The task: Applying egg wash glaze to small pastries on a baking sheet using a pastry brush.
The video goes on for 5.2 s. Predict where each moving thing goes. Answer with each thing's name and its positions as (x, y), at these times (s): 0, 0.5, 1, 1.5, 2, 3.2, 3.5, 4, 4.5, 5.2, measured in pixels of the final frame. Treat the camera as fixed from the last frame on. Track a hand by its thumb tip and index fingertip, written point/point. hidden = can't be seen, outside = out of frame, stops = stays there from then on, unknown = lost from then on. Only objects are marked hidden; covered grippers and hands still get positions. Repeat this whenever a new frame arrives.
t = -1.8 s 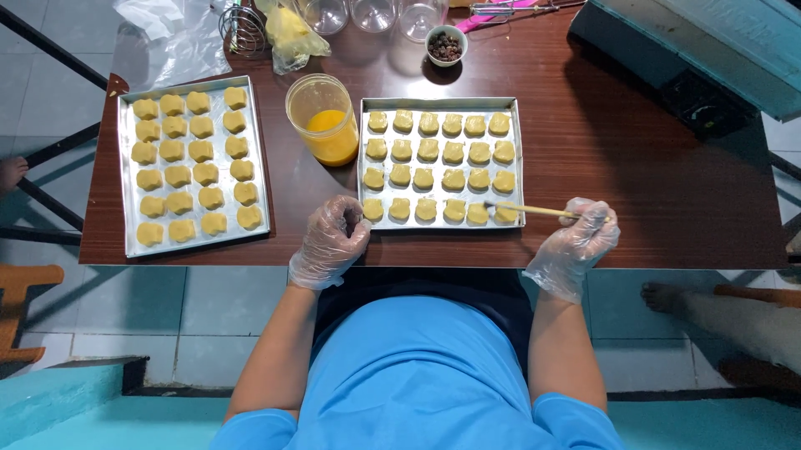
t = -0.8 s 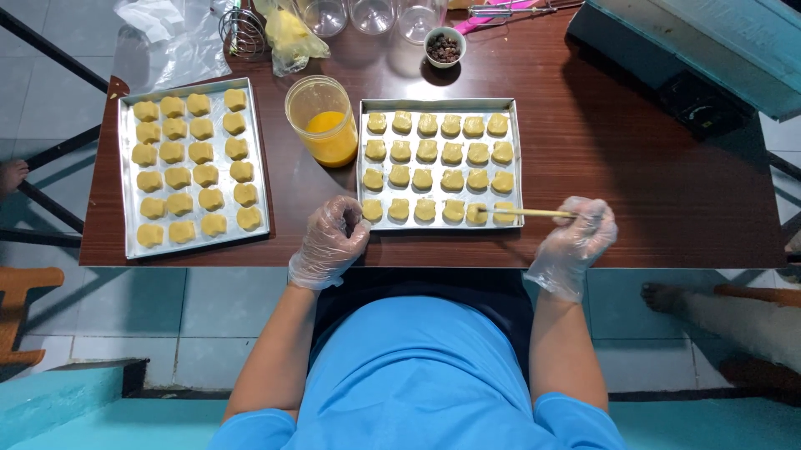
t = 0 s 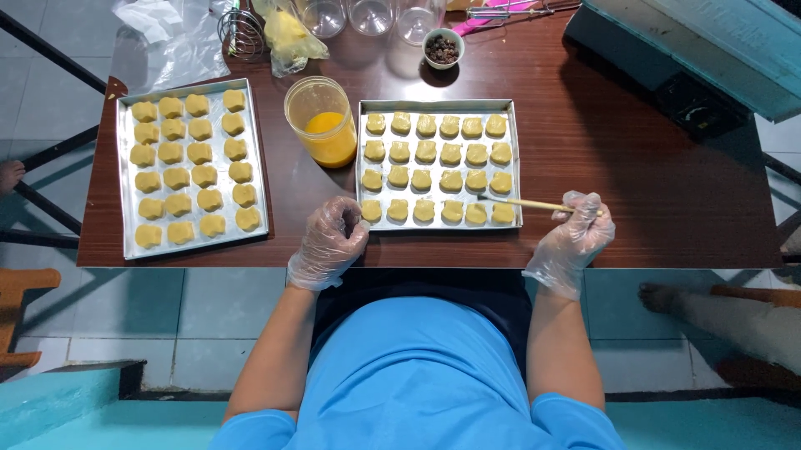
wooden-handled pastry brush: (534, 204) (534, 202) (542, 208) (560, 209) (557, 176) (327, 71) (325, 79) (323, 92) (421, 71) (557, 194)
right hand: (597, 195)/(570, 209) (589, 193)/(562, 207) (601, 198)/(569, 217) (629, 212)/(595, 222) (611, 179)/(598, 191) (302, 64)/(321, 70) (314, 90)/(319, 75) (327, 94)/(324, 81) (461, 42)/(454, 49) (606, 175)/(587, 187)

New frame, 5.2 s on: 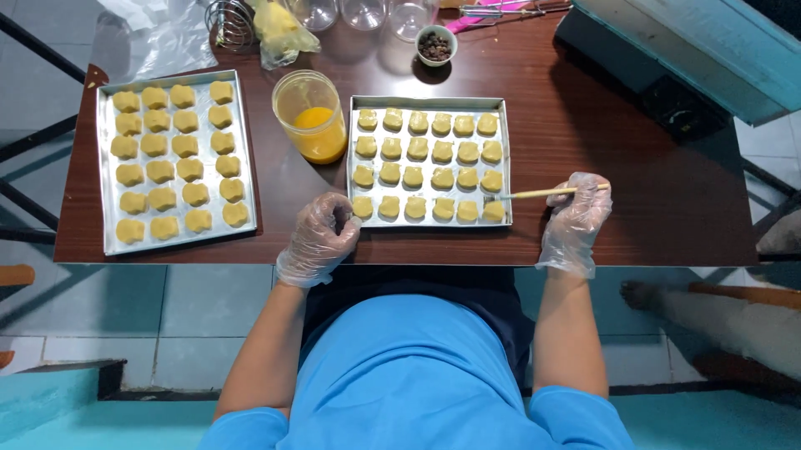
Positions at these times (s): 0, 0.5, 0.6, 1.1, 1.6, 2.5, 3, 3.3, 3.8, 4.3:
wooden-handled pastry brush: (547, 193) (524, 195) (528, 195) (522, 198) (521, 199) (516, 196) (524, 202) (525, 202) (539, 197) (536, 197)
right hand: (595, 175)/(577, 186) (573, 175)/(551, 189) (574, 176)/(556, 188) (568, 179)/(548, 193) (564, 178)/(549, 192) (558, 179)/(542, 188) (570, 182)/(550, 191) (567, 179)/(549, 194) (583, 183)/(562, 195) (579, 181)/(562, 194)

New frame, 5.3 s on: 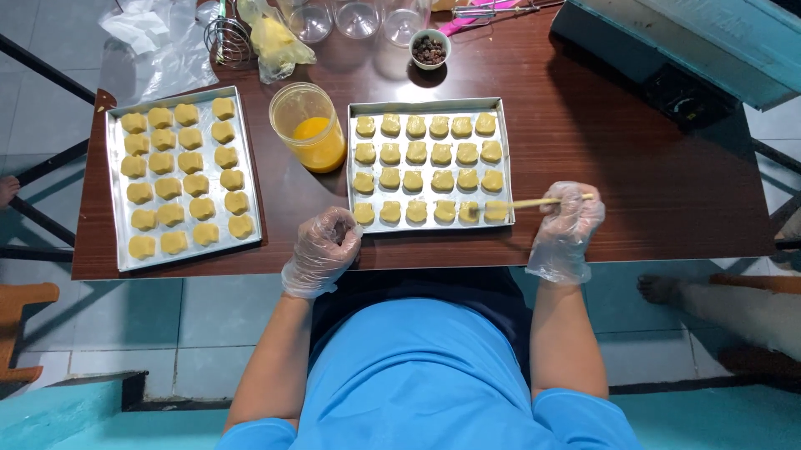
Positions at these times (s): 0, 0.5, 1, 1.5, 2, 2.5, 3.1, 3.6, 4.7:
wooden-handled pastry brush: (531, 202) (552, 208) (551, 214) (557, 214) (544, 225) (553, 229) (569, 201) (454, 136) (325, 95)
left hand: (355, 230)/(354, 228) (354, 228)/(352, 226) (354, 228)/(353, 226) (354, 228)/(354, 226) (353, 228)/(353, 225) (354, 227)/(351, 225) (345, 137)/(248, 103) (342, 134)/(267, 106) (339, 144)/(263, 113)
right hand: (570, 181)/(550, 203) (592, 198)/(562, 211) (605, 207)/(573, 220) (600, 218)/(574, 222) (572, 236)/(575, 233) (603, 244)/(572, 239) (628, 219)/(598, 217) (475, 156)/(473, 135) (332, 86)/(328, 80)

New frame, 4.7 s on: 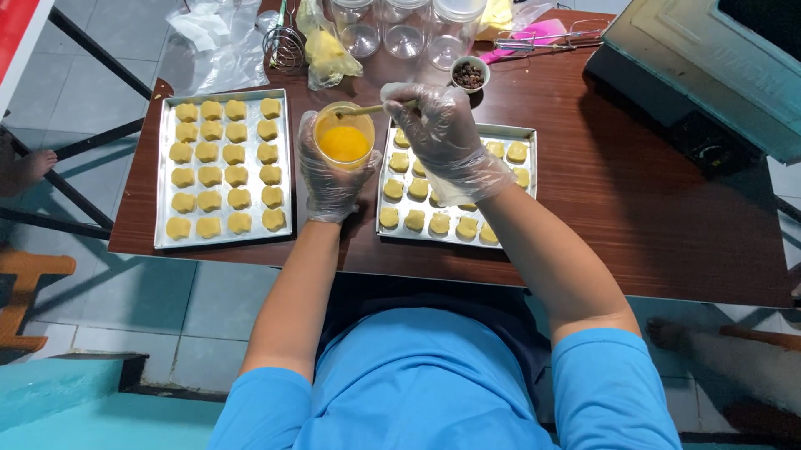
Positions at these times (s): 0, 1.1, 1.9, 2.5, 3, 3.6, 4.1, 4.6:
wooden-handled pastry brush: (379, 108) (553, 171) (568, 215) (573, 217) (574, 221) (577, 221) stops
right hand: (387, 100)/(383, 94) (589, 147)/(602, 165) (615, 191)/(599, 208) (624, 197)/(602, 212) (625, 198)/(602, 217) (632, 201)/(605, 221) (629, 200)/(600, 225) (637, 206)/(605, 224)

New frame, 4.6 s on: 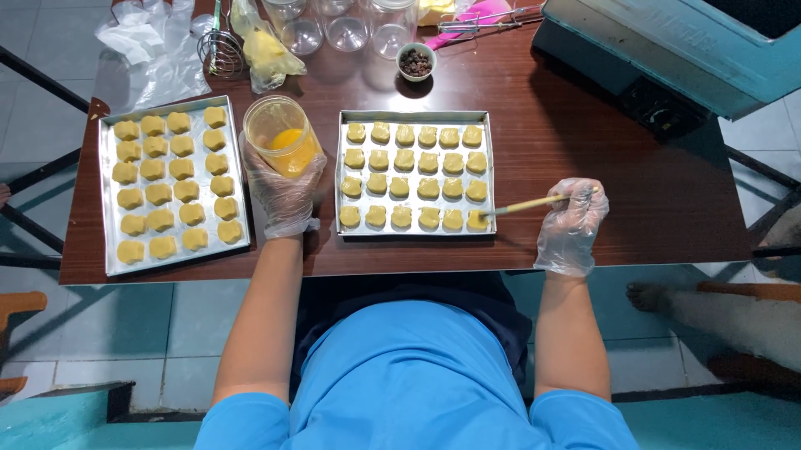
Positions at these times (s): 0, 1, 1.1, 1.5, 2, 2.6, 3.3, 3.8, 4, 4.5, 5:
right hand: (591, 177)/(564, 198) (562, 174)/(550, 191) (572, 170)/(559, 188) (571, 174)/(556, 193) (583, 174)/(562, 194) (580, 175)/(563, 193) (578, 175)/(560, 197) (579, 178)/(560, 203) (591, 177)/(570, 199) (583, 177)/(560, 195) (573, 178)/(554, 199)

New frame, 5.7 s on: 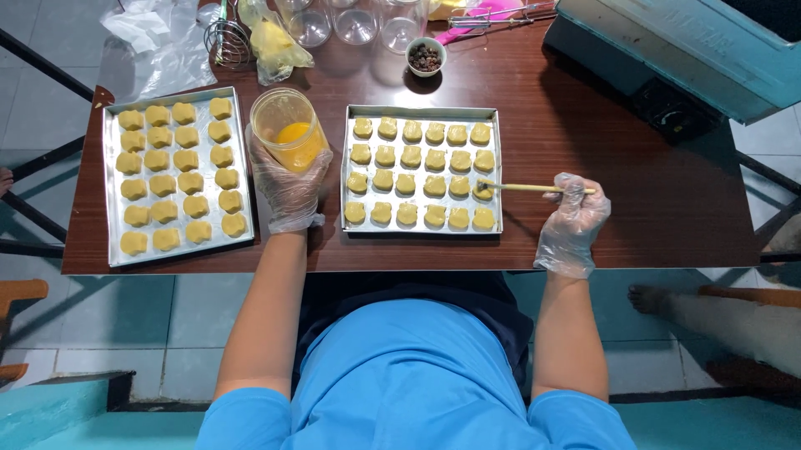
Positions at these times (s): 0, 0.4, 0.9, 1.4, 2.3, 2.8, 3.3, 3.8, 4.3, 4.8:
wooden-handled pastry brush: (536, 188) (547, 183) (540, 190) (545, 191) (545, 191) (546, 187) (531, 193) (539, 182) (523, 185) (518, 182)
left hand: (326, 147)/(253, 121) (324, 149)/(254, 121) (325, 147)/(254, 122) (325, 148)/(252, 121) (325, 151)/(252, 122) (327, 151)/(253, 120) (331, 159)/(253, 133) (343, 203)/(258, 175) (342, 214)/(313, 205) (344, 215)/(317, 206)
right hand: (578, 174)/(563, 186) (591, 177)/(574, 185) (584, 177)/(566, 190) (596, 184)/(572, 194) (593, 187)/(569, 196) (590, 182)/(570, 191) (576, 180)/(559, 192) (584, 180)/(564, 188) (566, 177)/(553, 187) (555, 174)/(545, 182)

